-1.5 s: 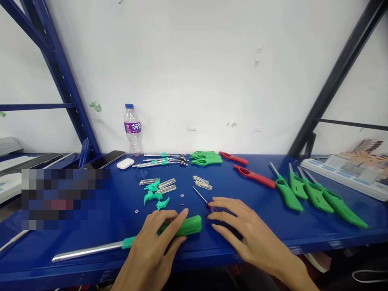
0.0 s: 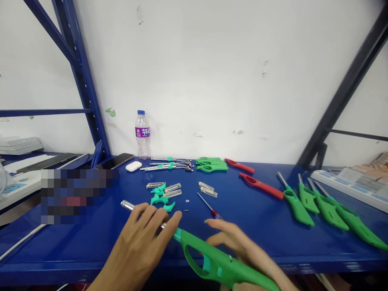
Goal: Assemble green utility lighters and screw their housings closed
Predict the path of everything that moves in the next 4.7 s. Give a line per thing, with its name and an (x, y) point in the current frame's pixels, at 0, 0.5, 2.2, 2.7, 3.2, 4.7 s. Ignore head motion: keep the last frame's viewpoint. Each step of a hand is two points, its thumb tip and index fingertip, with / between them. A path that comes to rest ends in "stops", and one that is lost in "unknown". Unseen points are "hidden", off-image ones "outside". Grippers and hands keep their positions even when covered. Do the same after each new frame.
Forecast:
green utility lighter: (203, 251) (226, 219) hidden (353, 215) stops
green lighter housing half: (212, 167) (212, 167) (212, 167) (212, 167) (212, 167) (211, 176)
left hand: (157, 220)/(176, 212) (163, 211)/(176, 198) unknown
right hand: (236, 284)/(209, 221) (232, 256)/(220, 226) unknown

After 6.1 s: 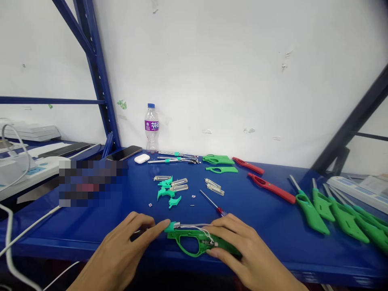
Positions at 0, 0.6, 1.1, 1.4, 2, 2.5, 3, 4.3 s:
metal nozzle tube with teal collar and wires: (169, 228) (162, 235) (159, 230) (154, 236) (155, 235) (156, 235) (158, 235) (155, 239)
left hand: (137, 234)/(169, 221) (158, 238)/(163, 232) (144, 241)/(168, 227) (150, 239)/(167, 232) (146, 237)/(167, 228) (137, 243)/(169, 228) (144, 239)/(171, 232) (161, 239)/(167, 241)
right hand: (208, 252)/(198, 236) (209, 250)/(198, 237) (207, 249)/(198, 234) (207, 251)/(196, 236) (207, 251)/(196, 234) (208, 249)/(197, 234) (208, 249)/(196, 233) (210, 250)/(211, 245)

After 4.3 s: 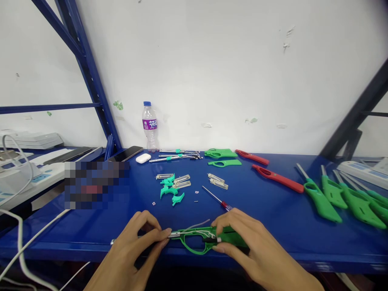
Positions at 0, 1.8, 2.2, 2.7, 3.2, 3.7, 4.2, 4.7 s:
metal nozzle tube with teal collar and wires: (160, 237) (170, 228) (166, 229) stops
teal plastic trigger: (178, 199) (178, 199) (178, 199) (178, 199) (178, 199) (178, 199) (181, 196) (199, 226)
left hand: (166, 237)/(172, 238) (179, 252)/(164, 265) (185, 225)/(194, 223) (190, 224)/(198, 228) (190, 225)/(198, 227) (183, 218)/(191, 216) (183, 199)/(183, 197) (199, 223)/(203, 224)
right hand: (216, 245)/(217, 240) (218, 240)/(219, 237) (217, 240)/(218, 236) (219, 238)/(219, 239) (218, 239)/(220, 241) (219, 237)/(224, 244) stops

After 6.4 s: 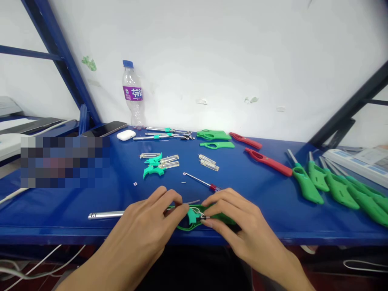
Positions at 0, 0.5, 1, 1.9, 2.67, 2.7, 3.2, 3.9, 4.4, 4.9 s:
green lighter housing half: (200, 216) (201, 216) (201, 216) (200, 216) (201, 210) stops
metal nozzle tube with teal collar and wires: (145, 213) (146, 212) (146, 212) (145, 212) (146, 206) (147, 205) (151, 201) (145, 203) stops
teal plastic trigger: (192, 216) (193, 215) (194, 215) (193, 217) (189, 208) stops
left hand: (157, 212)/(188, 212) (166, 216)/(187, 216) (176, 218)/(190, 215) (160, 225)/(188, 220) (153, 199)/(173, 202) (151, 198)/(171, 203) (163, 200)/(169, 205) (150, 173)/(153, 174) (142, 177)/(143, 177) (142, 176)/(136, 183)
right hand: (206, 218)/(205, 222) (207, 218)/(205, 223) (206, 217)/(206, 222) (205, 219)/(204, 223) (201, 217)/(207, 219) (201, 216)/(206, 218) (202, 214)/(207, 216) (210, 206)/(203, 205) (213, 204)/(206, 195) (212, 199)/(204, 195)

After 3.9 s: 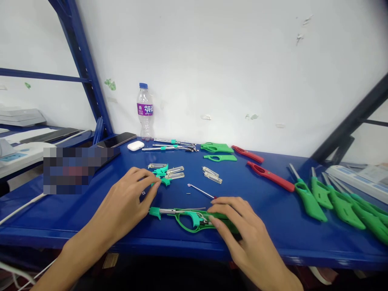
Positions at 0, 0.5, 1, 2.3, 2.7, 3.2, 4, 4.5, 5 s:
clear fuel tank: (176, 175) (176, 175) (176, 175) (179, 184) (179, 184) (177, 188) (210, 168) (226, 208) (223, 212)
tiny metal clip: (143, 192) (144, 192) (145, 192) (166, 184) (165, 183) hidden hidden hidden hidden
left hand: (159, 183)/(161, 184) (151, 186)/(151, 186) (151, 185)/(145, 192) (169, 181)/(166, 185) (168, 182)/(165, 183) (167, 189)/(160, 191) (186, 201)/(199, 204) (197, 207)/(200, 215) (193, 204)/(207, 208)
right hand: (214, 217)/(207, 216) (218, 216)/(210, 206) (216, 210)/(208, 206) (175, 186)/(175, 183) (177, 185)/(178, 184) (180, 186)/(175, 188) (205, 172)/(201, 169) (221, 209)/(213, 198) (223, 216)/(213, 208)

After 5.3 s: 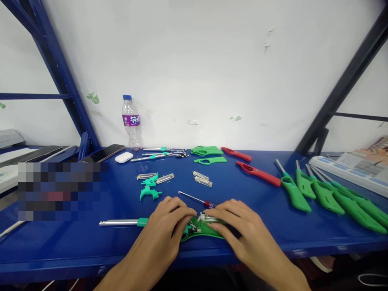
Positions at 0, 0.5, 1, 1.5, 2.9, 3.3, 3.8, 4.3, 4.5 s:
left hand: (187, 213)/(199, 219) (189, 215)/(200, 222) (189, 216)/(200, 222) (188, 217)/(196, 227) (187, 219)/(197, 227) (186, 221)/(197, 229) (186, 216)/(194, 224) (176, 225)/(188, 217) (175, 227)/(187, 220)

